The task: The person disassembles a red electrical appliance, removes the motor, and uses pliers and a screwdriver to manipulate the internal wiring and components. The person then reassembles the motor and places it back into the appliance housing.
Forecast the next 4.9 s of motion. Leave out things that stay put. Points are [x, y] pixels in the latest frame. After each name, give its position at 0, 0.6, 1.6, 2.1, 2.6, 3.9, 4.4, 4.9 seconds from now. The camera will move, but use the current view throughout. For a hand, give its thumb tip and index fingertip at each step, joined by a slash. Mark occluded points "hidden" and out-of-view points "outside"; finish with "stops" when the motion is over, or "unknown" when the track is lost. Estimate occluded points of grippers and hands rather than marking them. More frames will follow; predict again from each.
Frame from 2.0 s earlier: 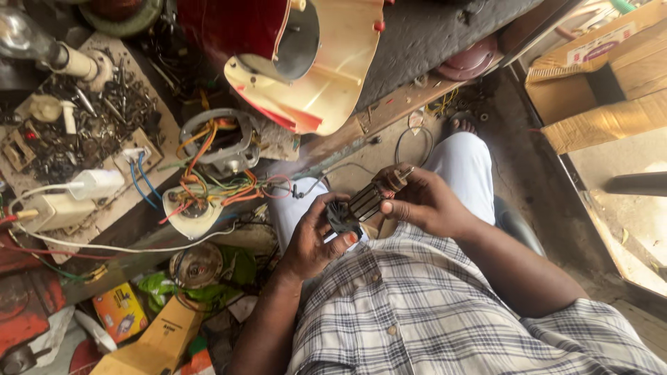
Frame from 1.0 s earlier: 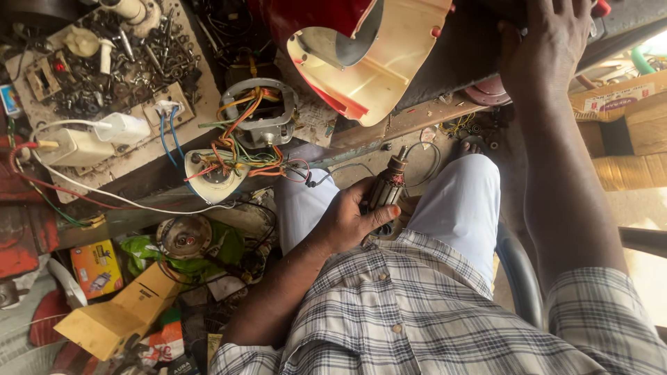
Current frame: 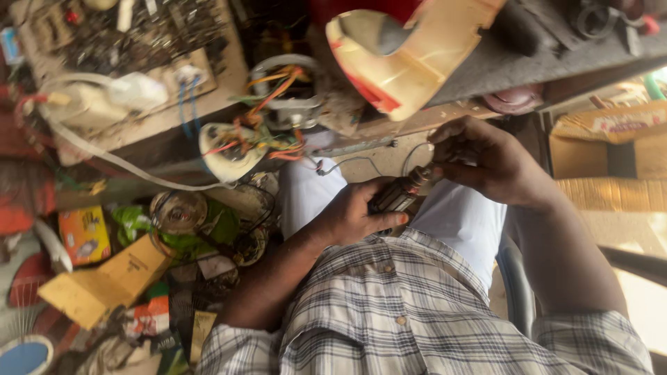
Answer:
motor armature with black fan: [396, 195] [389, 200] [384, 195] [390, 200] [386, 201] [317, 216] [320, 212] [326, 209]
left hand: [404, 222]/[407, 190] [390, 230]/[386, 193] [387, 216]/[381, 179] [391, 222]/[389, 180] [382, 222]/[385, 180] [323, 237]/[314, 200] [326, 234]/[318, 196] [332, 228]/[328, 194]
right hand: [444, 173]/[438, 144] [444, 181]/[437, 153] [430, 185]/[434, 178] [439, 197]/[444, 192] [430, 202]/[434, 199] [187, 1]/outside unknown

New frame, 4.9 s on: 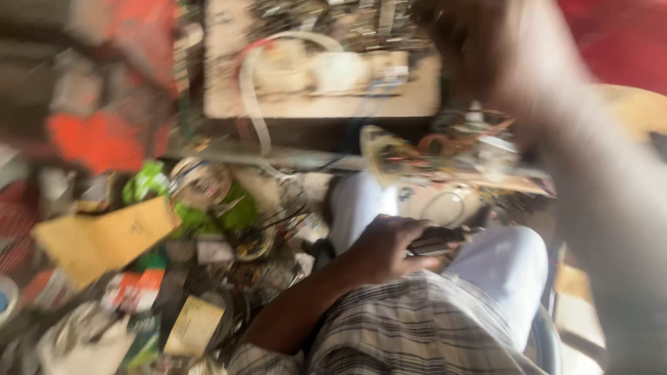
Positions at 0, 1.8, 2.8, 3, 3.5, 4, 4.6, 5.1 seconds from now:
motor armature with black fan: [432, 243] [489, 253] [495, 252] [498, 253] [500, 256] [497, 250] [492, 250] [497, 252]
thin flat metal blade: hidden hidden [557, 242] [542, 256] [520, 251] [512, 252] [505, 248] [502, 255]
left hand: [437, 264]/[438, 228] [499, 279]/[491, 254] [506, 276]/[496, 248] [510, 278]/[499, 247] [511, 280]/[501, 249] [507, 274]/[505, 243] [499, 274]/[498, 245] [503, 277]/[504, 245]
right hand: [463, 52]/[441, 45] outside [561, 256]/[561, 242] [549, 263]/[556, 253] [507, 268]/[535, 245] [500, 262]/[528, 248] [497, 266]/[526, 244] [495, 265]/[521, 254]

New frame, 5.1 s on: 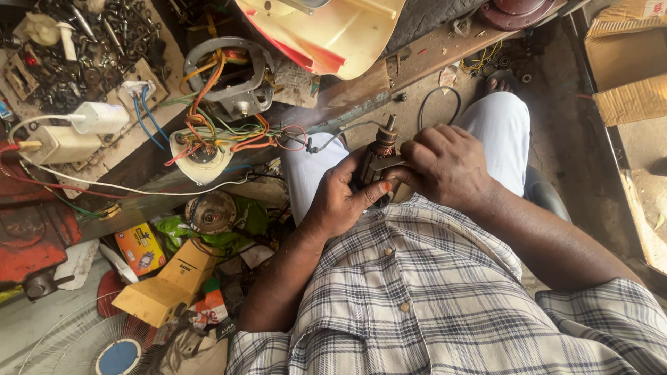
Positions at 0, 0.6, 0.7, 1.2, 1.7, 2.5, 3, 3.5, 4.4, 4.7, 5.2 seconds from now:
motor armature with black fan: [376, 164] [377, 162] [375, 163] [378, 161] [369, 157] [355, 163] [348, 167] [346, 166] [339, 138] [342, 134] [345, 117]
thin flat metal blade: [390, 161] [390, 159] [391, 159] [409, 150] [440, 178] [438, 149] [509, 18] hidden hidden hidden hidden
red and cream appliance housing: [318, 25] [318, 25] [318, 25] [318, 25] [318, 25] [318, 25] [318, 25] [318, 25] outside outside outside
left hand: [388, 186]/[386, 151] [386, 184]/[387, 150] [387, 184]/[386, 150] [381, 182]/[386, 152] [359, 172]/[375, 139] [349, 178]/[362, 145] [344, 183]/[355, 150] [339, 179]/[352, 151] [339, 151]/[342, 125] [344, 145]/[345, 115] [346, 128]/[348, 107]
right hand: [389, 174]/[409, 150] [392, 173]/[403, 146] [390, 175]/[408, 151] [403, 170]/[415, 142] [428, 205]/[426, 188] [429, 184]/[427, 167] [535, 51]/[533, 24] outside [368, 65]/[364, 52] [353, 50]/[346, 43] [346, 12]/[337, 9]

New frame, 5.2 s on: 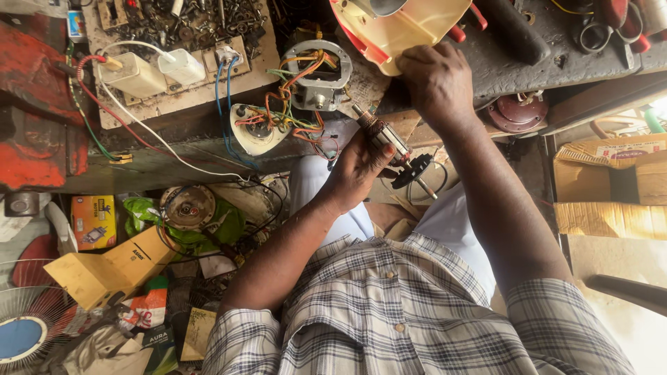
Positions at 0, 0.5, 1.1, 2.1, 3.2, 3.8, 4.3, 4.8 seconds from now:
motor armature with black fan: [388, 141] [400, 135] [461, 38] [459, 51] [468, 53] [468, 58] stops
red and cream appliance housing: [398, 21] [401, 11] [383, 43] stops
left hand: [389, 149]/[391, 135] [406, 137]/[402, 128] [485, 31]/[451, 29] [481, 47]/[455, 51] [489, 50]/[463, 43] [492, 52]/[465, 51] [492, 54]/[466, 53] [492, 53]/[467, 63]
right hand: [410, 65]/[404, 60] [448, 65]/[451, 43] [521, 68]/[499, 51] [474, 129]/[479, 119] [487, 105]/[455, 112] [486, 107]/[460, 116] [498, 109]/[467, 112] [488, 106]/[469, 107]

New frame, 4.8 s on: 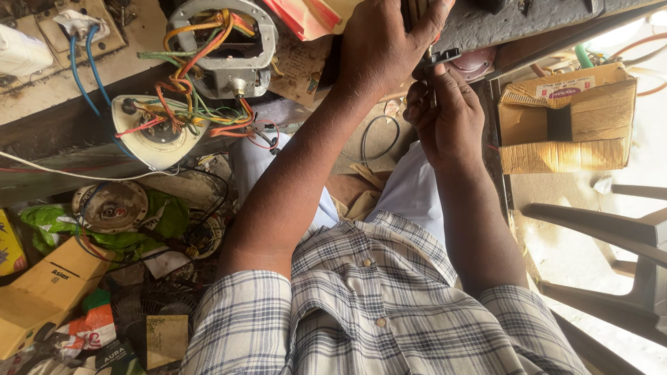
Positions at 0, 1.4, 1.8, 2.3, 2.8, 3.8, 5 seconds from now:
left hand: [452, 1]/[421, 14] [452, 3]/[422, 10] [450, 5]/[420, 8] [452, 5]/[423, 12] [451, 6]/[419, 12] [435, 8]/outside [454, 22]/[421, 6]
right hand: [446, 68]/[425, 69] [422, 85]/[438, 84] [420, 75]/[436, 75] [415, 84]/[438, 79] [422, 80]/[436, 74] [399, 85]/[413, 74] [417, 98]/[405, 94]

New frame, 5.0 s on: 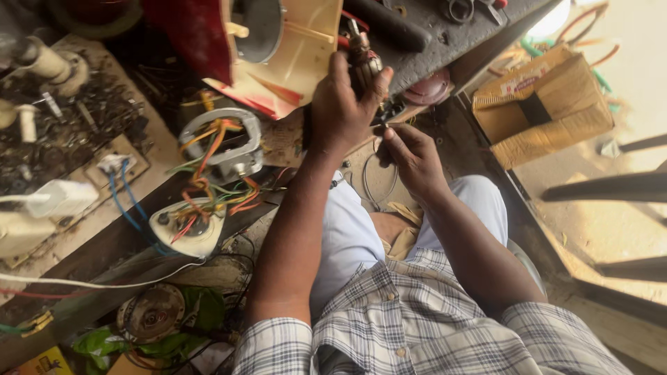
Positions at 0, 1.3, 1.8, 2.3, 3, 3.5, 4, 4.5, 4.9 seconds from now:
grey motor stator with coloured wires: [222, 146] [222, 146] [222, 146] [222, 146] [240, 130] [237, 143] [262, 140] [267, 143] [293, 159]
white triangular switch plate: [188, 228] [188, 228] [188, 228] [188, 228] [225, 236] [261, 269] [248, 269] [236, 268] [237, 269]
left hand: [390, 69]/[363, 66] [388, 77]/[374, 77] [396, 80]/[380, 73] [200, 71]/[167, 68] [249, 118]/[197, 83] [265, 133]/[188, 114] [279, 117]/[230, 97] [311, 150]/[303, 126] [320, 166]/[268, 143]

